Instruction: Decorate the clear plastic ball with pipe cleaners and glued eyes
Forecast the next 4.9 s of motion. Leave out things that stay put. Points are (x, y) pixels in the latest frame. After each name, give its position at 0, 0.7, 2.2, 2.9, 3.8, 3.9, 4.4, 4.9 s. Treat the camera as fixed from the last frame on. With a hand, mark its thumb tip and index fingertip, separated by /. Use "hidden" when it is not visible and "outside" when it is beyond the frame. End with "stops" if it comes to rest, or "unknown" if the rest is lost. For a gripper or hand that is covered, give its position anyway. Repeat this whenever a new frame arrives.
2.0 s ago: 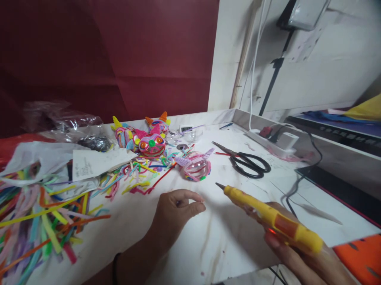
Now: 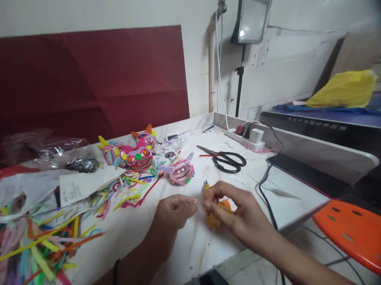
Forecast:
small blue craft eye: (196, 202) (187, 191) (200, 203) (206, 201) (210, 200) stops
left hand: (199, 203)/(196, 205) (187, 192)/(186, 192) (197, 202)/(200, 203) (202, 200)/(202, 200) (207, 198)/(208, 201) (207, 198)/(208, 200) stops
right hand: (208, 199)/(207, 203) (194, 190)/(193, 189) (200, 208)/(209, 192) (208, 203)/(216, 190) (214, 204)/(218, 185) (215, 203)/(220, 185) (215, 197)/(221, 184) (215, 198)/(220, 183)

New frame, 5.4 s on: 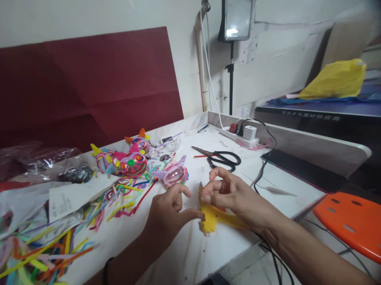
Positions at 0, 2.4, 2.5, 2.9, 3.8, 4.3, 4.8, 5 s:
small blue craft eye: (202, 196) hidden hidden hidden (188, 175) hidden hidden hidden
left hand: (200, 210)/(187, 201) (171, 187)/(164, 184) (171, 186)/(164, 185) (171, 186)/(164, 185) (166, 188)/(158, 184) (165, 197)/(185, 197) (176, 211)/(195, 206) (176, 223)/(203, 216)

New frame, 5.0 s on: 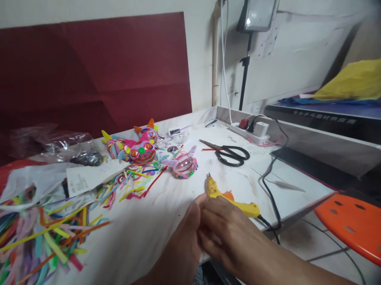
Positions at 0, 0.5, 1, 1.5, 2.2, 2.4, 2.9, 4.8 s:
clear ball with pink pipe cleaners and lilac ears: (184, 165) (184, 165) (184, 165) (184, 165) (184, 165) (184, 165) (184, 167) (166, 166)
left hand: (195, 201)/(217, 198) (207, 218)/(210, 236) (179, 188)/(180, 195) (173, 178)/(171, 183) (172, 180)/(170, 184) (172, 182)/(172, 184) (174, 187)/(177, 187) (160, 179)/(161, 183)
right hand: (200, 228)/(198, 234) (211, 222)/(209, 230) (216, 168)/(211, 167) (199, 165)/(198, 162) (228, 194)/(223, 190) (218, 181)/(212, 175) (195, 173)/(193, 160) (169, 167)/(173, 165)

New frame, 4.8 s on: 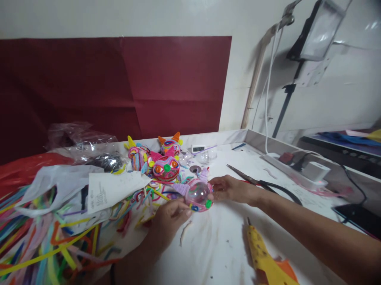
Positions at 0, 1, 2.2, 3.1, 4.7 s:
left hand: (190, 210)/(189, 215) (186, 209)/(186, 216) (194, 222)/(199, 222) (195, 221)/(199, 217) (194, 222)/(198, 217)
right hand: (207, 201)/(205, 194) (207, 197)/(210, 198) (218, 210)/(211, 195) (210, 190)/(209, 190) (211, 194)/(216, 194)

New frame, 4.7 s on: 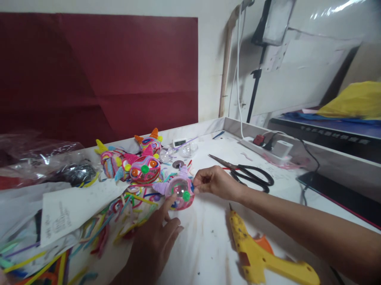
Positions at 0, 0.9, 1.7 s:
right hand: (191, 191)/(197, 190) (197, 190)/(196, 186) (199, 187)/(199, 188)

